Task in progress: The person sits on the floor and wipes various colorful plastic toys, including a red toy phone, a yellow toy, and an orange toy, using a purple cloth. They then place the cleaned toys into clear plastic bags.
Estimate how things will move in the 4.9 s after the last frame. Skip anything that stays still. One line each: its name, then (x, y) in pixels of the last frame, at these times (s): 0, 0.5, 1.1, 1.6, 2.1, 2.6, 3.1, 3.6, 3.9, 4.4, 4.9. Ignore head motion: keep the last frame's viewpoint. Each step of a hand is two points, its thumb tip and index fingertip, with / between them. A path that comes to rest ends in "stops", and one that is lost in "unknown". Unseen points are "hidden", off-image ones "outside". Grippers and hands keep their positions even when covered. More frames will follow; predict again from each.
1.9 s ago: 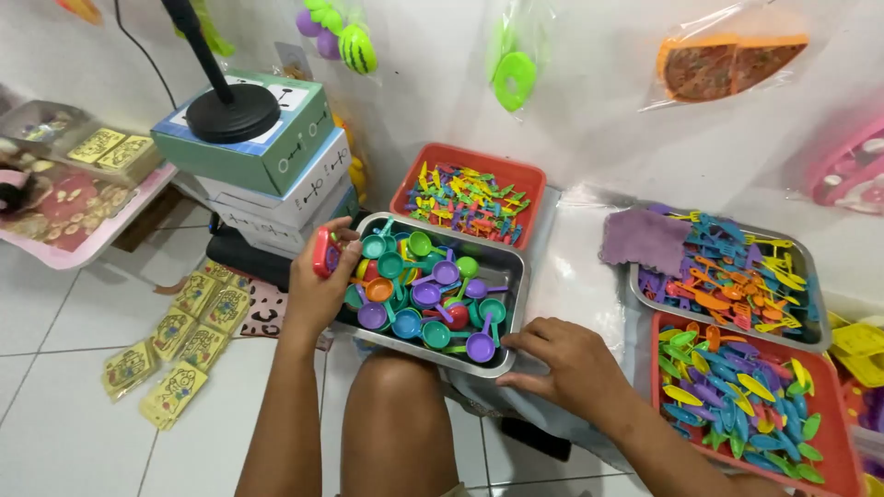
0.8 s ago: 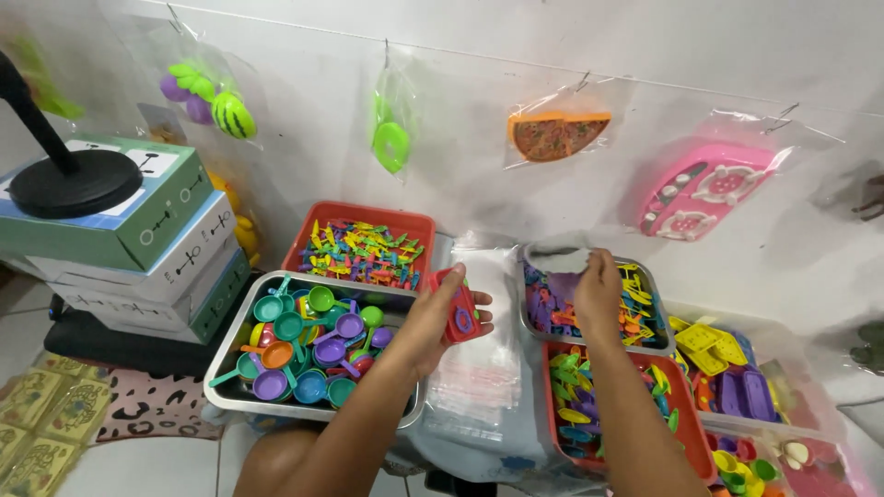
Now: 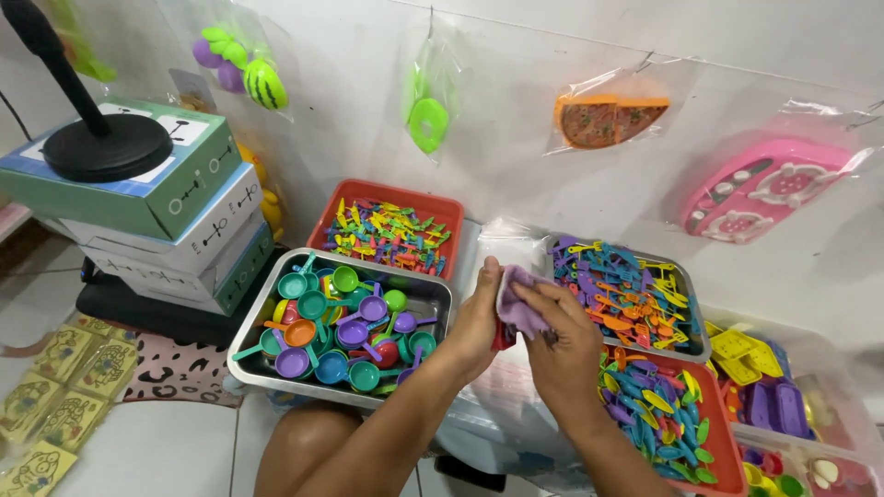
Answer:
red toy stove: (503, 331) (498, 305) (488, 285) (504, 279) (497, 281) (507, 278) (521, 330) (494, 285) (488, 283) (500, 295) (546, 322)
purple cloth: (521, 301) (512, 313) (512, 317) (532, 302) (517, 326) (512, 338) (538, 328) (515, 332) (511, 348) (598, 309) (638, 312)
left hand: (484, 265)/(528, 281) (474, 253)/(511, 285) (447, 249)/(498, 258) (500, 264)/(525, 257) (481, 266)/(499, 247) (480, 267)/(525, 257) (506, 276)/(550, 302) (448, 254)/(512, 262) (439, 250)/(498, 253) (454, 252)/(482, 249) (525, 323)/(516, 307)
right hand: (515, 323)/(515, 289) (516, 318)/(501, 305) (517, 340)/(515, 311) (530, 309)/(527, 301) (526, 340)/(507, 315) (504, 341)/(506, 302) (534, 325)/(544, 307) (512, 330)/(506, 324) (496, 348)/(494, 329) (570, 324)/(578, 284) (599, 312)/(606, 309)

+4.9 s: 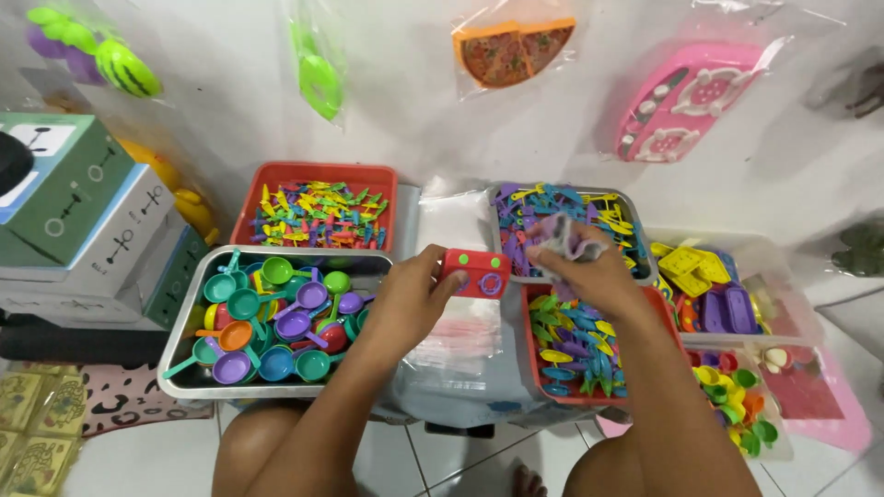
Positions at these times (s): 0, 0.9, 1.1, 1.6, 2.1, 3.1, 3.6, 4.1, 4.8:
red toy stove: (475, 273) (480, 302) (463, 306) (484, 305) (477, 306) (462, 306) stops
purple cloth: (564, 246) (844, 379) (732, 391) (766, 376) (549, 267) (504, 306) (505, 282) (479, 267) (484, 267)
yellow toy pot: hidden hidden hidden hidden (509, 274) (474, 252) (459, 235) (457, 264) (473, 265)
left hand: (460, 278)/(451, 263) (468, 321)/(466, 285) (454, 325)/(453, 292) (474, 322)/(472, 289) (515, 297)/(518, 237) (479, 280)/(473, 237) (458, 258)/(458, 216) (459, 261)/(461, 250) (474, 281)/(476, 270)
right hand: (532, 252)/(539, 249) (805, 372)/(819, 383) (715, 398)/(726, 395) (756, 375)/(761, 378) (528, 282)/(524, 257) (513, 270)/(499, 262) (525, 268)/(508, 239) (478, 293)/(468, 244) (466, 281)/(476, 242)

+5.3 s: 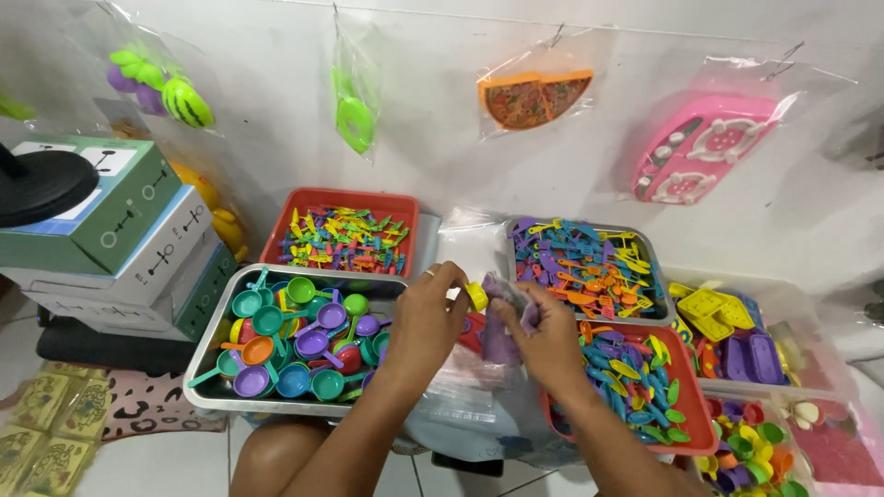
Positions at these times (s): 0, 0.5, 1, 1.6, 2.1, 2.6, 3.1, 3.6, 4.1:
purple cloth: (506, 320) (667, 273) (690, 284) (711, 282) (690, 281) (539, 304) (524, 300) (512, 283) (521, 296)
yellow toy pot: (475, 295) (466, 350) (462, 321) (459, 290) stops
orange toy utensil set: hidden hidden hidden hidden (580, 245) (516, 298) (487, 279) (478, 281) (479, 293)
left hand: (464, 295)/(462, 288) (446, 321)/(454, 331) (453, 281)/(465, 285) (564, 284)/(568, 276) (575, 258)/(583, 250) (516, 307)/(522, 300) (496, 302)/(493, 280) (480, 295)/(468, 285) (499, 317)/(497, 300)
right hand: (492, 307)/(497, 296) (680, 247)/(689, 251) (709, 259)/(716, 255) (745, 270)/(745, 263) (741, 269)/(728, 259) (530, 321)/(539, 273) (534, 275)/(521, 268) (503, 298)/(497, 284) (506, 290)/(521, 299)

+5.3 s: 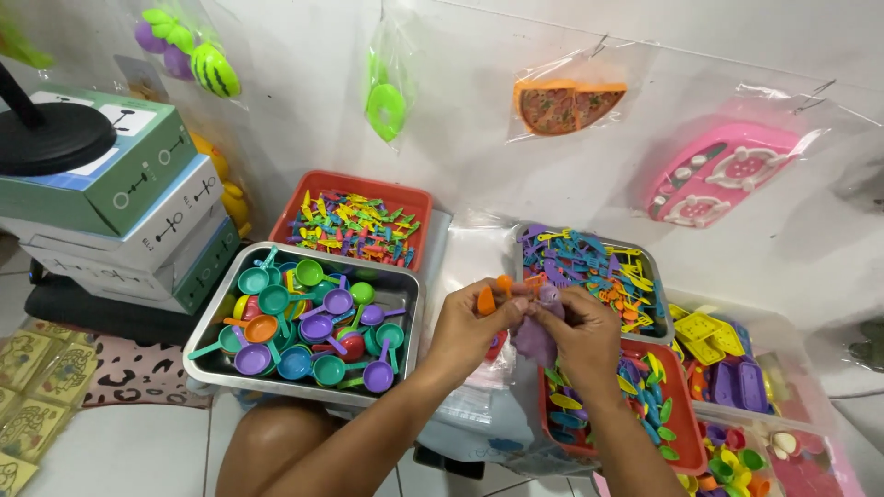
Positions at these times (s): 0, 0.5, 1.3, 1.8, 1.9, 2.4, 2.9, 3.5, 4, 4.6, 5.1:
purple cloth: (537, 326) (575, 295) (559, 330) (579, 325) (594, 298) (569, 309) (551, 310) (553, 328) (662, 314) (753, 332) (697, 324)
orange toy utensil set: (503, 291) (507, 293) (529, 321) (529, 320) (525, 327) (523, 332) (515, 327) (516, 348) (503, 304) (465, 306) (465, 306)
left hand: (530, 305)/(527, 292) (502, 307)/(504, 288) (529, 316)/(529, 304) (520, 321)/(521, 306) (518, 329)/(520, 314) (516, 326)/(521, 309) (514, 318)/(513, 310) (525, 330)/(526, 327) (497, 301)/(495, 299) (587, 360)/(576, 341) (600, 346)/(593, 338)
right hand: (526, 309)/(535, 304) (600, 279)/(585, 305) (537, 338)/(537, 296) (583, 290)/(566, 278) (602, 278)/(593, 255) (580, 280)/(567, 261) (529, 340)/(533, 322) (534, 335)/(540, 333) (718, 257)/(679, 277) (800, 313)/(793, 321) (737, 298)/(726, 303)

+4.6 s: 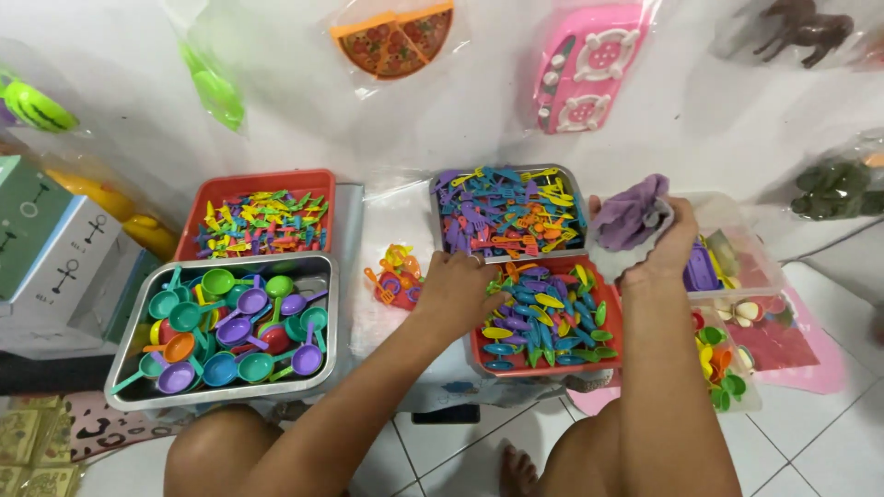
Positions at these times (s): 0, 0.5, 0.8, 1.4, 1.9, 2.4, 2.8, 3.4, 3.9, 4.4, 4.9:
purple cloth: (630, 221) (597, 227) (510, 217) (407, 253) (406, 261) (433, 269) (402, 268) (428, 264) (470, 249) (458, 245) (450, 242)
yellow toy fish pair: hidden (502, 283) (472, 273) (427, 279) (425, 281) (386, 247) (395, 246) hidden hidden (432, 281) (432, 281)
left hand: (503, 295)/(492, 280) (498, 279)/(493, 273) (461, 269)/(457, 266) (395, 264)/(405, 251) (398, 272)/(398, 256) (359, 247)/(359, 235) (382, 254)/(377, 243) (410, 275)/(400, 240) (397, 289)/(402, 273) (221, 310)/(223, 312) (250, 268)/(253, 253)
right hand: (665, 189)/(661, 198) (626, 190)/(618, 198) (500, 226)/(508, 213) (418, 262)/(410, 259) (416, 263)/(402, 261) (439, 254)/(445, 246) (396, 264)/(400, 259) (424, 280)/(428, 270) (467, 229)/(464, 218) (467, 216)/(463, 209) (468, 210)/(457, 206)

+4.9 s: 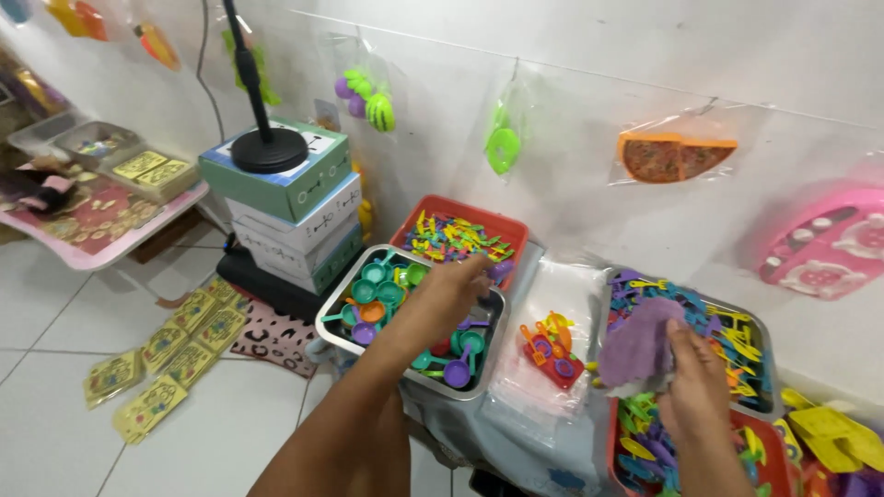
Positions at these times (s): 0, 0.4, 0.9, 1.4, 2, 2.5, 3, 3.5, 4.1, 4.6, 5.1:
purple cloth: (639, 347) (605, 353) (590, 367) (599, 364) (599, 352) (607, 370) (684, 352) (694, 353) (702, 351) (683, 334) (599, 336)
purple toy pan: (497, 271) (591, 328) hidden hidden hidden hidden hidden (564, 348) (564, 348) (564, 348) hidden
left hand: (483, 285)/(488, 274) (579, 347)/(584, 344) (559, 355)/(560, 350) (572, 355)/(576, 350) (575, 349)/(579, 348) (575, 371)/(574, 369) (546, 348)/(545, 348) (480, 260)/(477, 259) (483, 246)/(480, 234) (594, 322)/(594, 306) (591, 330)/(589, 312)
right hand: (677, 328)/(662, 319) (619, 379)/(619, 320) (581, 368)/(579, 350) (590, 350)/(592, 378) (594, 346)/(591, 349) (607, 348)/(595, 365) (756, 326)/(712, 317) (746, 326)/(726, 316) (726, 332)/(718, 320) (678, 329)/(683, 334) (583, 349)/(593, 330)

